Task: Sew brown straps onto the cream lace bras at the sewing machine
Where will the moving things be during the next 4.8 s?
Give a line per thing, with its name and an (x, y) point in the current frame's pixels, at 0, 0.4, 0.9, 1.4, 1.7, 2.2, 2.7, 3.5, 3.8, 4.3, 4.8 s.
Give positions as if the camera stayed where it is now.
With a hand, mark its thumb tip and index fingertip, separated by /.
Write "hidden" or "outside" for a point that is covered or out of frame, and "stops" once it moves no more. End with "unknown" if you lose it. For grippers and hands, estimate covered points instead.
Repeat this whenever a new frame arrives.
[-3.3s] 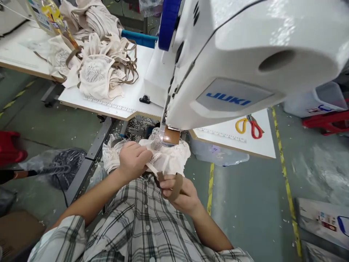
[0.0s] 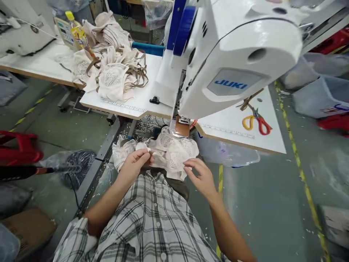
cream lace bra with brown strap: (173, 158) (181, 151) (190, 148) (182, 150) (179, 151) (182, 147) (178, 148) (176, 147) (175, 148) (175, 147) (176, 152)
red and yellow handled scissors: (256, 121) (256, 121) (265, 112) (226, 166) (188, 164) (184, 162) (181, 160) (178, 160) (184, 162) (179, 161) (191, 164)
left hand: (153, 151)/(155, 155) (156, 147)/(152, 151) (166, 143)/(160, 145) (168, 141)/(166, 144) (171, 147)/(171, 147) (172, 148)/(172, 147) (171, 148)/(170, 147) (169, 148)/(169, 149) (168, 146)/(167, 147) (168, 148)/(167, 147) (164, 147)/(164, 147)
right hand: (187, 167)/(185, 165) (250, 123)/(248, 117) (265, 113)/(272, 110) (224, 162)/(224, 147) (186, 171)/(186, 151) (184, 170)/(183, 150) (179, 161)/(180, 146) (176, 161)/(177, 146) (181, 162)/(183, 148) (177, 161)/(177, 148) (187, 164)/(188, 151)

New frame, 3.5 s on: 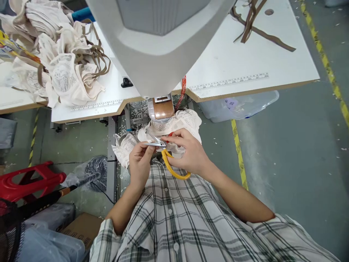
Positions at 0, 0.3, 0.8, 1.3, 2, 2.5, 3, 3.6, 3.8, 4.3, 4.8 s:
cream lace bra with brown strap: (161, 140) (159, 142) (159, 141) (162, 146) (160, 148) (128, 148) (140, 146) (147, 141) (147, 139) (149, 137) (150, 137)
red and yellow handled scissors: (171, 151) (178, 151) (172, 152) (187, 150) (223, 65) stops
black thread snips on red cord: hidden hidden hidden hidden hidden (218, 115) (197, 125) (157, 143) (157, 142) (158, 141) (160, 142)
left hand: (153, 146)/(154, 146) (150, 144)/(151, 145) (151, 146)/(151, 144) (146, 146)/(147, 146) (107, 158)/(106, 160) (113, 141)/(116, 140) (136, 138)/(137, 136) (146, 142)/(146, 137) stops
right hand: (167, 155)/(162, 138) (173, 154)/(170, 137) (168, 155)/(164, 139) (181, 153)/(178, 137) (193, 94)/(190, 95) (210, 102)/(206, 101) unknown

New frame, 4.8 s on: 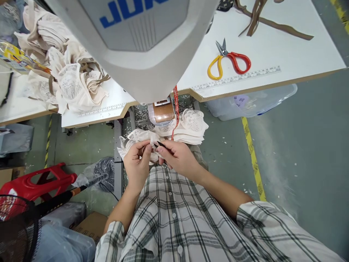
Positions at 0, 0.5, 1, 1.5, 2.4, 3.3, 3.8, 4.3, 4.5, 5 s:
cream lace bra with brown strap: (151, 140) (151, 146) (150, 150) (153, 151) (150, 145) (161, 152) (160, 158) (256, 234) (191, 159) (183, 170)
black thread snips on red cord: (161, 146) (161, 144) (187, 130) (188, 150) (160, 148) (174, 145) hidden hidden hidden hidden
left hand: (149, 146)/(148, 142) (150, 149)/(149, 145) (140, 144)/(141, 142) (145, 145)/(146, 144) (147, 150)/(148, 146) (152, 150)/(152, 150) (151, 153)/(153, 152) (179, 158)/(179, 156) (194, 157)/(190, 151) (185, 146)/(186, 152)
right hand: (160, 147)/(161, 156) (157, 147)/(157, 146) (172, 138)/(178, 141) (185, 141)/(188, 142) (152, 149)/(156, 150) (166, 145)/(169, 145) (176, 151)/(171, 130) (216, 153)/(238, 168) (184, 142)/(192, 154) (195, 113)/(194, 120)

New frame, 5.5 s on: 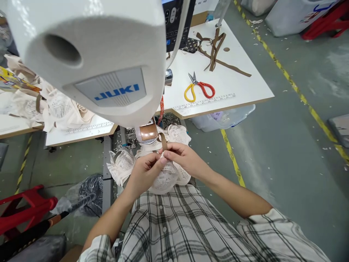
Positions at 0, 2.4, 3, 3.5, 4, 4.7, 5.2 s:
cream lace bra with brown strap: (166, 176) (164, 145) (165, 145) (154, 145) (148, 146) (155, 157) (166, 167)
left hand: (166, 158)/(165, 167) (154, 143)/(154, 129) (154, 144)/(153, 130) (139, 142)/(133, 132) (127, 136)/(132, 132) (148, 148)/(144, 156) (150, 150)/(155, 159)

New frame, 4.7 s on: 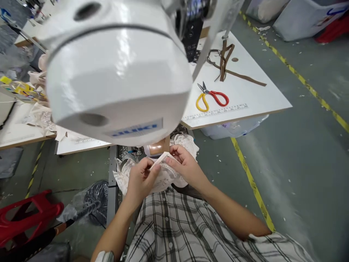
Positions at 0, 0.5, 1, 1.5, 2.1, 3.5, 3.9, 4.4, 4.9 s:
cream lace bra with brown strap: (165, 175) (177, 187) (176, 187) (174, 188) (164, 204) (181, 196) (186, 194) (184, 185) (176, 196)
short brown strap: hidden hidden hidden hidden hidden hidden hidden (228, 59) (218, 93)
left hand: (158, 164)/(153, 172) (160, 168)/(165, 177) (147, 192)/(150, 211) (143, 194)/(147, 214) (160, 193)/(166, 189) (170, 178)/(172, 182) (176, 174)/(169, 184) (174, 169)/(170, 180) (167, 168)/(163, 177)
right hand: (165, 158)/(167, 154) (175, 177)/(174, 177) (176, 178)/(182, 186) (174, 179)/(174, 183) (165, 184)/(163, 172) (183, 169)/(181, 173) (173, 84)/(175, 82) (229, 56)/(230, 58) (204, 112)/(202, 110)

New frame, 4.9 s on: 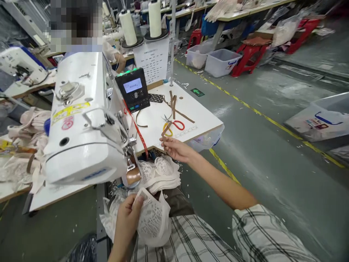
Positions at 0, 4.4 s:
cream lace bra with brown strap: (154, 220) (137, 201)
left hand: (142, 194)/(143, 204) (129, 183)/(133, 178)

